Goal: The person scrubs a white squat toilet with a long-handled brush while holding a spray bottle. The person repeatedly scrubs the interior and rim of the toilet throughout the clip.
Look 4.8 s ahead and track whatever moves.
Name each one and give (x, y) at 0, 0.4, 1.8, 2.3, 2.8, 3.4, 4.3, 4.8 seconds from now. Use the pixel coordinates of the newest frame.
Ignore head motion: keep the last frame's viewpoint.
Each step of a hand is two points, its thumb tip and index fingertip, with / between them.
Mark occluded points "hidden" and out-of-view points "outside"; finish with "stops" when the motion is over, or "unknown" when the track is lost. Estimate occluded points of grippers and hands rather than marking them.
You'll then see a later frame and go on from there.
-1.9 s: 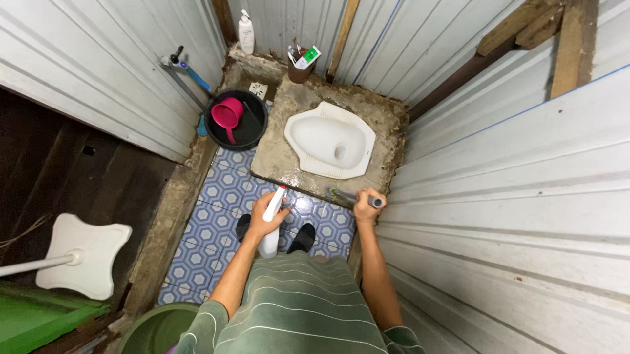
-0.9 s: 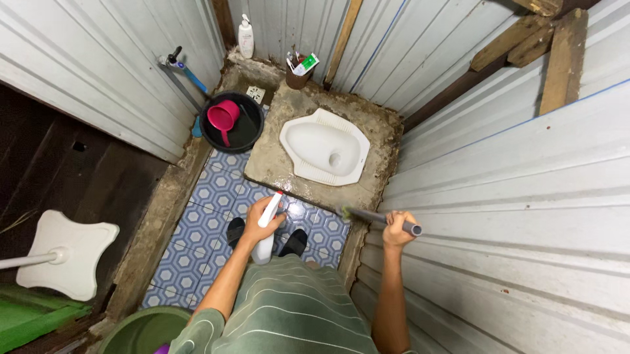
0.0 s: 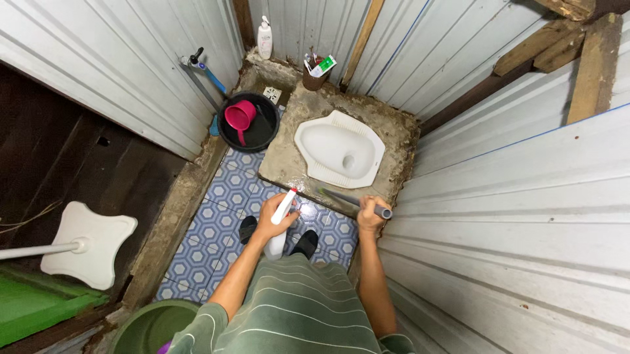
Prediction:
white spray bottle with red nozzle: (280, 222) (280, 220) (238, 223) (176, 206) (163, 185) (176, 187) (281, 208) (255, 199)
gray long-handled scrub brush: (351, 202) (384, 215) (320, 187) (243, 151) (268, 168) (263, 166) (387, 216) (337, 188)
left hand: (299, 212)/(294, 204) (299, 212)/(294, 202) (254, 213)/(249, 206) (195, 196)/(189, 186) (184, 177)/(181, 169) (197, 180)/(193, 172) (301, 205)/(299, 196) (275, 194)/(272, 184)
right hand: (370, 198)/(368, 207) (395, 209)/(391, 214) (324, 177)/(324, 188) (257, 144)/(256, 157) (282, 160)/(279, 172) (282, 164)/(277, 175) (401, 217)/(393, 225) (353, 188)/(350, 200)

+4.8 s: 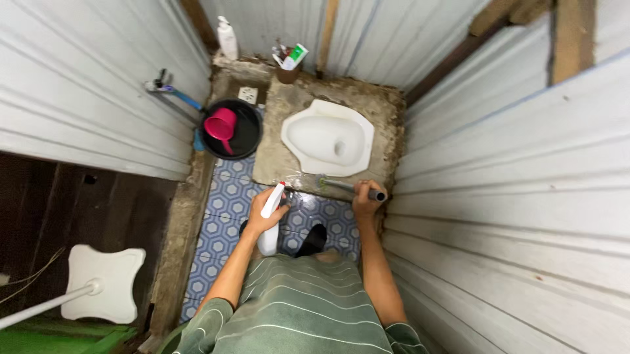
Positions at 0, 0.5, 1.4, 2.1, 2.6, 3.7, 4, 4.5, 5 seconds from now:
white spray bottle with red nozzle: (270, 217) (196, 222) (225, 210) (254, 200) (195, 211) (217, 218) (236, 221) (231, 223) (208, 225)
gray long-handled scrub brush: (349, 188) (265, 176) (328, 203) (359, 204) (279, 180) (271, 176) (280, 179) (281, 150) (263, 160)
left hand: (288, 207)/(283, 198) (216, 211)/(211, 201) (247, 204)/(244, 191) (275, 193)/(271, 183) (215, 202)/(211, 191) (235, 202)/(229, 197) (253, 203)/(243, 194) (248, 206)/(240, 201) (226, 213)/(218, 205)
right hand: (367, 184)/(366, 196) (274, 169)/(275, 181) (350, 201)/(346, 213) (373, 203)/(365, 208) (289, 177)/(286, 189) (287, 176)/(288, 188) (298, 185)/(299, 193) (301, 140)/(303, 155) (279, 160)/(280, 173)

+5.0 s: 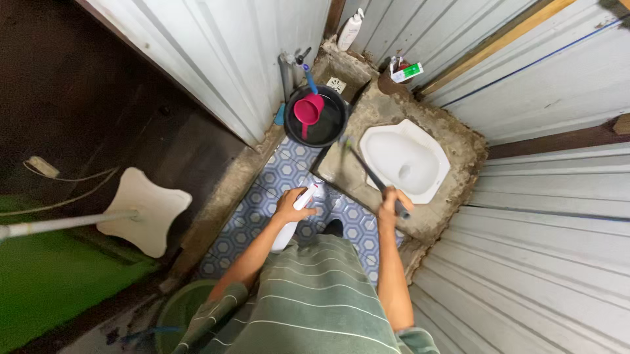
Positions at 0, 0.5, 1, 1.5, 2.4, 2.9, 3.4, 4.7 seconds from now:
white spray bottle with red nozzle: (294, 215) (286, 211) (304, 213) (317, 222) (290, 236) (280, 254) (319, 268) (417, 295)
gray long-handled scrub brush: (375, 180) (380, 166) (377, 205) (378, 176) (373, 205) (389, 269) (412, 266) (499, 302)
left hand: (316, 212)/(309, 201) (308, 210)/(304, 198) (324, 207)/(319, 196) (337, 213)/(332, 202) (310, 234)/(307, 222) (302, 257)/(302, 243) (343, 272)/(342, 257) (438, 295)/(437, 282)
right hand: (392, 187)/(386, 199) (396, 176)/(389, 187) (396, 208)/(401, 216) (392, 188)/(393, 198) (389, 218)/(388, 227) (402, 282)/(398, 290) (435, 278)/(428, 283) (518, 313)/(514, 323)

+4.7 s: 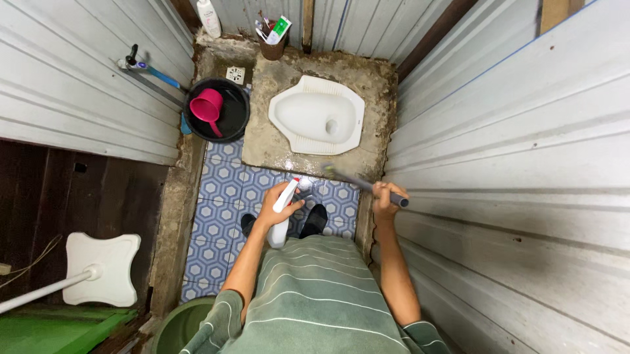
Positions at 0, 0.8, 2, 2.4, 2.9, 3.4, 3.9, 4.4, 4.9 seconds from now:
white spray bottle with red nozzle: (282, 211) (289, 204) (254, 169) (218, 141) (223, 135) (204, 154) (203, 197) (221, 227) (231, 233)
gray long-handled scrub brush: (365, 185) (377, 189) (346, 172) (336, 164) (293, 170) (264, 177) (260, 195) (293, 213) (310, 217)
left hand: (303, 203)/(297, 193) (311, 198)/(306, 187) (277, 168)/(276, 156) (241, 146)/(244, 135) (242, 145)/(248, 135) (225, 164)/(230, 153) (224, 204)/(227, 191) (243, 229)/(246, 216) (254, 236)/(255, 223)
right hand: (384, 187)/(384, 198) (402, 195)/(398, 203) (361, 180)/(356, 185) (331, 176)/(326, 184) (274, 186)/(272, 192) (237, 197)/(237, 200) (229, 219)/(233, 223) (264, 244)/(268, 248) (289, 245)/(291, 251)

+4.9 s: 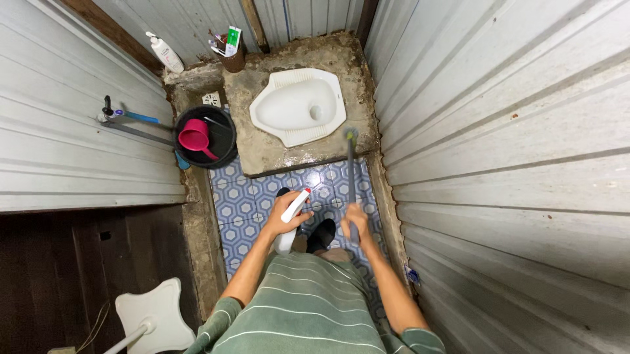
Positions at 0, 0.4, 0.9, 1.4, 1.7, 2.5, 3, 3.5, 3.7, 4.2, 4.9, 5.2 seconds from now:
white spray bottle with red nozzle: (290, 220) (295, 219) (300, 213) (293, 185) (286, 150) (323, 120) (338, 107) (336, 118) (338, 115) (337, 113) (341, 105) (338, 112)
gray long-handled scrub brush: (352, 185) (357, 170) (351, 171) (371, 123) (373, 95) (385, 14) (401, 41) (392, 8) (396, 29) (409, 30) (413, 69) (407, 25)
left hand: (311, 215)/(308, 204) (316, 216)/(313, 204) (320, 211)/(317, 199) (315, 182)/(311, 171) (309, 145)/(303, 136) (342, 101)/(331, 101) (354, 91)/(345, 87) (349, 104)/(344, 99) (355, 102)/(348, 98) (357, 101)/(348, 97) (358, 92)/(349, 91) (358, 102)/(348, 100)
right hand: (344, 217)/(349, 222) (348, 209)/(351, 211) (345, 196)/(345, 201) (384, 118)/(380, 127) (395, 78)/(392, 92) (401, 0)/(401, 12) (417, 33)/(415, 43) (408, 6)/(407, 16) (414, 26)/(414, 37) (423, 26)/(423, 35) (432, 70)/(433, 78) (426, 25)/(426, 35)

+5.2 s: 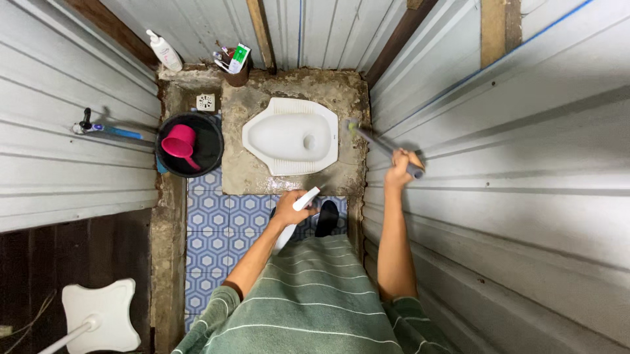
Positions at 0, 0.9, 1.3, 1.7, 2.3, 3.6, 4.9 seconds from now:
white spray bottle with red nozzle: (295, 216) (285, 218) (260, 221) (229, 223) (201, 222) (243, 233) (203, 264)
gray long-handled scrub brush: (384, 148) (387, 186) (357, 193) (337, 210) (293, 215) (331, 204) (245, 203)
left hand: (318, 212)/(309, 206) (306, 207)/(297, 199) (282, 214)/(276, 204) (251, 218)/(245, 207) (225, 216)/(219, 206) (261, 230)/(260, 220) (221, 251)/(214, 239)
right hand: (401, 155)/(399, 164) (405, 189)/(400, 196) (368, 201)/(362, 205) (352, 218)/(348, 226) (299, 216)/(297, 220) (343, 206)/(339, 213) (249, 191)/(259, 205)

